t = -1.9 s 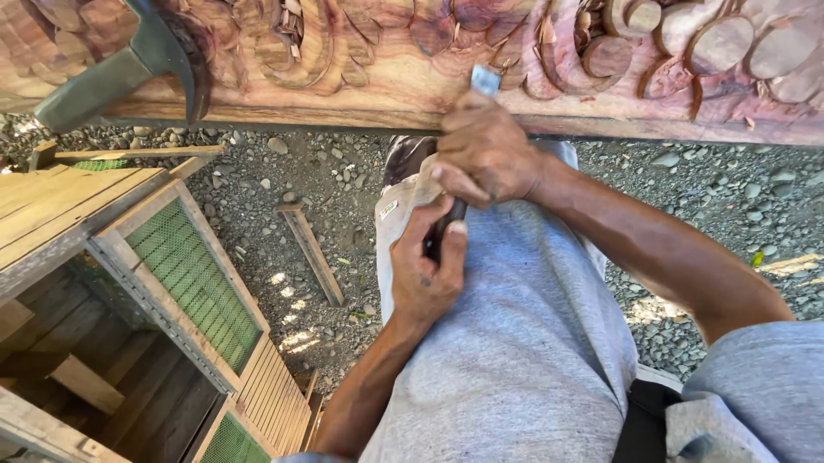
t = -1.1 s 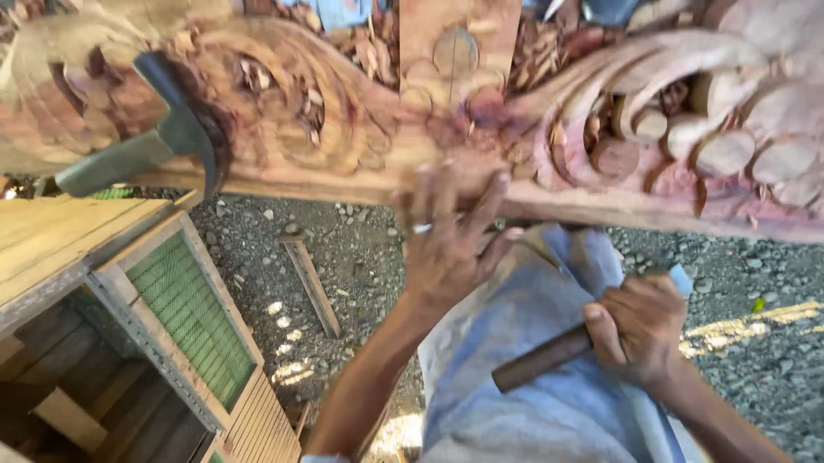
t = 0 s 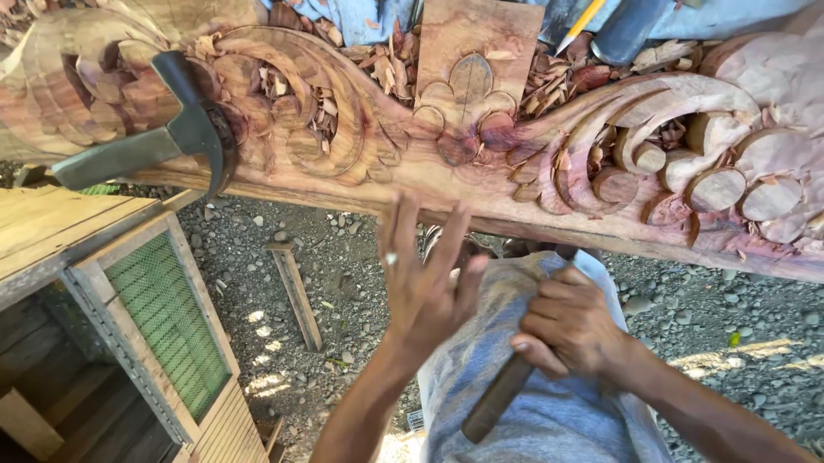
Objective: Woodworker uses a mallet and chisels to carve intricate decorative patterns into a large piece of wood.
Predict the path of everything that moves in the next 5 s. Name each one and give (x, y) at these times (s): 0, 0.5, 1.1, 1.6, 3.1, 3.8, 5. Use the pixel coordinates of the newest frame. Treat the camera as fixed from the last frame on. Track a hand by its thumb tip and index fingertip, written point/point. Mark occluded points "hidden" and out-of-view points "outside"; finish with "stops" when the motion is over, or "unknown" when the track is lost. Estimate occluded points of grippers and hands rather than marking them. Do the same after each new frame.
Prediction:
flat chisel with dark brown handle: (521, 360) (464, 298) (465, 294) (463, 289) (453, 291) (453, 279) (592, 337)
left hand: (484, 262)/(463, 216) (461, 353)/(460, 326) (466, 342)/(464, 319) (466, 336)/(464, 318) (412, 371)/(414, 383) (408, 362)/(414, 367) (491, 129)/(513, 83)
right hand: (512, 332)/(534, 331) (438, 310)/(467, 292) (441, 295)/(469, 289) (439, 288)/(468, 285) (440, 275)/(463, 277) (435, 260)/(463, 263) (601, 299)/(600, 319)

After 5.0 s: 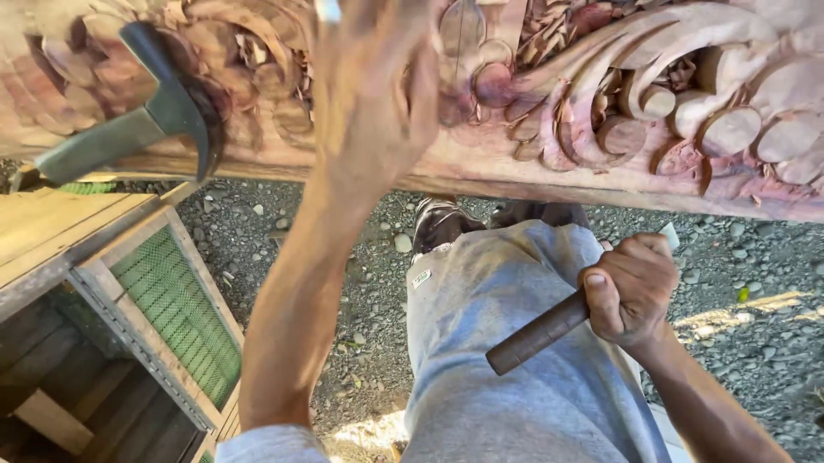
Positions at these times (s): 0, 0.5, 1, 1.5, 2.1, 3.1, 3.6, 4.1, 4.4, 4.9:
flat chisel with dark brown handle: (582, 305) (552, 327) (476, 262) (480, 257) (570, 329) (570, 314) (464, 255) (465, 258) (463, 257) (468, 243)
left hand: (472, 82)/(491, 25) (398, 103)/(403, 64) (457, 329)/(456, 287) (473, 321)/(468, 287) (496, 275)/(501, 245) (540, 212)/(514, 133) (460, 325)/(458, 273) (458, 308)/(456, 279) stops
right hand: (592, 265)/(591, 287) (549, 290)/(560, 306) (449, 262)/(480, 260) (453, 249)/(482, 250) (547, 301)/(564, 312) (557, 282)/(574, 295) (441, 260)/(470, 252) (438, 253)/(468, 251) (439, 249)/(470, 250) (442, 244)/(467, 244)

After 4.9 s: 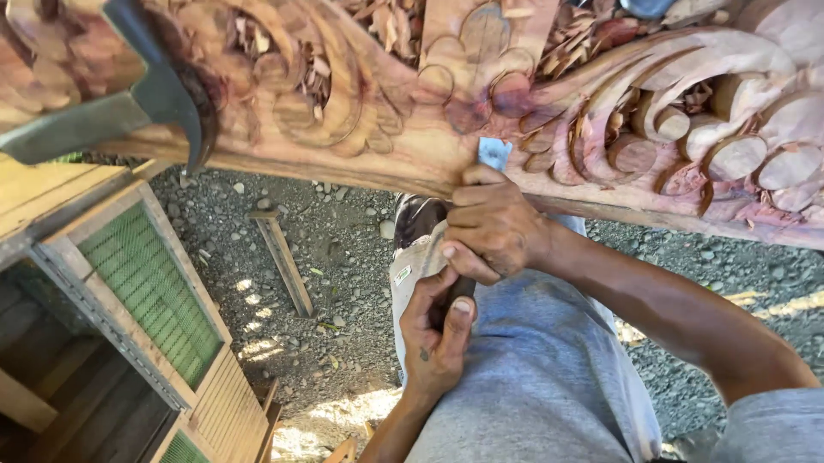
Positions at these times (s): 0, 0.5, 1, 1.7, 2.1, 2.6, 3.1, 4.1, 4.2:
flat chisel with dark brown handle: (469, 251) (469, 252) (469, 265) (472, 243) (474, 241) (616, 317) (623, 324) outside outside
left hand: (460, 312)/(458, 281) (464, 306)/(463, 275) (459, 322)/(456, 294) (464, 302)/(460, 276) (459, 294)/(456, 260) (521, 220)/(499, 154) (534, 225)/(508, 169) (348, 261)/(341, 228) (325, 252)/(319, 219)
right hand: (445, 254)/(468, 253) (444, 254)/(470, 254) (440, 270)/(466, 265) (443, 249)/(473, 249) (445, 240)/(472, 240) (617, 289)/(617, 305) (623, 287)/(627, 309) outside outside

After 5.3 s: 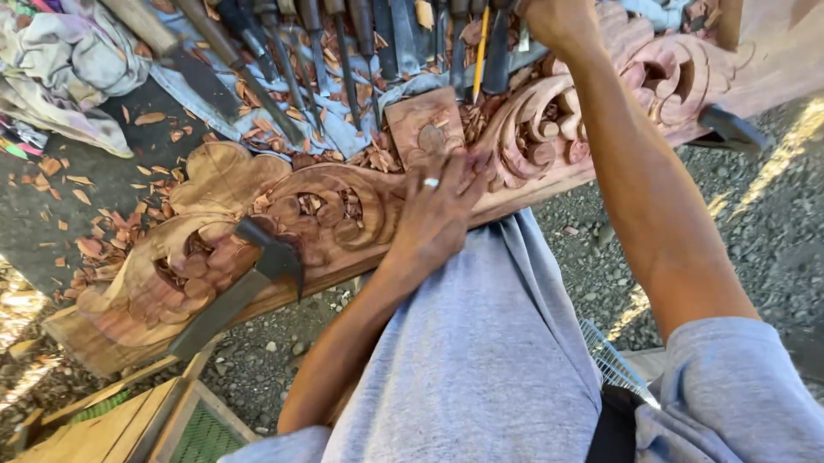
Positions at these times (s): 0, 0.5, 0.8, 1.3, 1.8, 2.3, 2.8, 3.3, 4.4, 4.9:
claw hammer: (247, 283) (247, 283) (247, 283) (247, 283) (247, 283) (252, 303) (242, 316) (688, 278) (332, 215) (180, 251)
narrow chisel with black collar: (604, 49) (618, 68) (614, 131) (545, 13) outside outside stops
wide gouge with pale-ended wooden handle: (498, 28) (498, 28) (498, 28) (498, 28) (540, 59) (663, 168) (589, 230) hidden (593, 220) (459, 246)
left hand: (455, 210)/(484, 169) (466, 214)/(471, 191) (416, 226)/(412, 213) (270, 306)/(218, 283) (488, 249)/(506, 209) (334, 294)/(303, 279) (304, 323)/(276, 301) (703, 304)/(778, 246) (457, 257)/(452, 234) (396, 276)/(385, 268)

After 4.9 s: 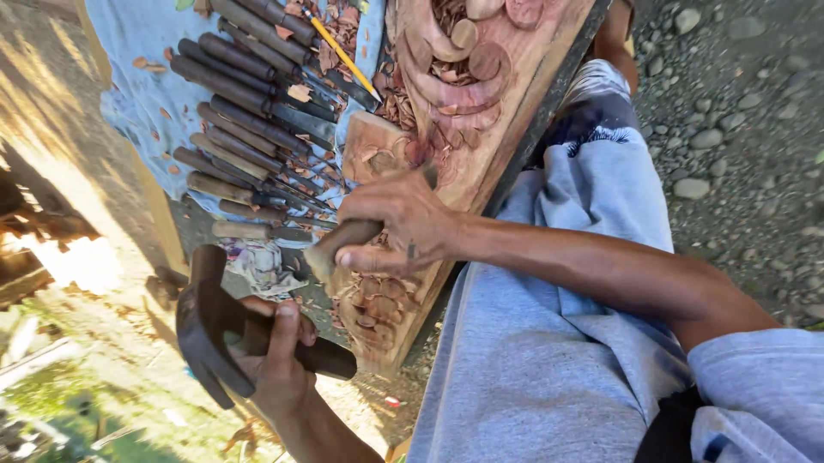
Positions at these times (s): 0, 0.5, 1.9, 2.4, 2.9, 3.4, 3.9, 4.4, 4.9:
claw hammer: (245, 328) (199, 358) (352, 290) (304, 319) (299, 350) (301, 376) (332, 359) (301, 367) (204, 374)
wide gouge with pale-ended wooden handle: (367, 225) (370, 200) outside outside stops
long gouge with brown handle: (194, 188) (194, 188) (194, 188) (194, 188) (194, 188) (194, 188) (163, 196) (179, 199) (175, 222)
left hand: (289, 308)/(269, 311) (269, 317)/(159, 288) (362, 292)/(342, 300) (319, 319)/(307, 311) (284, 305)/(278, 302) (291, 338)/(286, 348) (315, 352)/(312, 341) (309, 331)/(312, 330) (165, 401)/(195, 389)
right hand: (347, 257)/(350, 230) (359, 216)/(368, 196) outside outside outside (190, 95)/(185, 78) (214, 219)/(196, 214) (240, 202)/(215, 201) (236, 225)/(217, 220)

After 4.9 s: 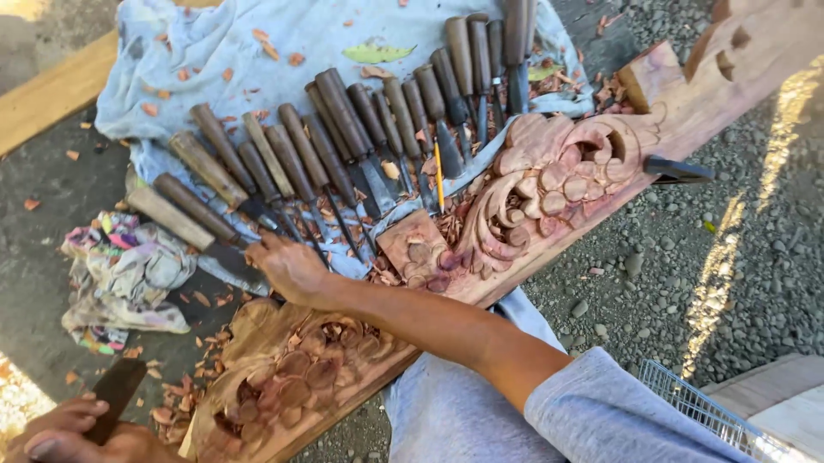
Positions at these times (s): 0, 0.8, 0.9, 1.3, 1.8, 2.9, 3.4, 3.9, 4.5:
claw hammer: (97, 412) (100, 387) (96, 391) (94, 393) (104, 375) (457, 284) (518, 253) (519, 226) (288, 356)
long gouge with brown handle: (221, 229) (214, 210) stops
large gouge with long wooden handle: (516, 58) (522, 47) (516, 50) (515, 63) (508, 96) (539, 198) (526, 232) (522, 218) (506, 109)
left hand: (44, 427)/(86, 426) (93, 356)/(104, 360) (84, 355)/(93, 362) (89, 355)/(110, 360) (90, 337)/(94, 341) (466, 305)/(431, 266) (522, 258)/(522, 236) (510, 245)/(496, 212) (307, 360)/(279, 353)
right hand: (273, 258)/(256, 246) (529, 80)/(535, 74) (528, 75)/(537, 75) (524, 70)/(535, 72) (510, 81)/(500, 82) (500, 216)/(502, 208) (509, 205)/(511, 196) (520, 223)/(523, 212) (493, 134)/(497, 146)

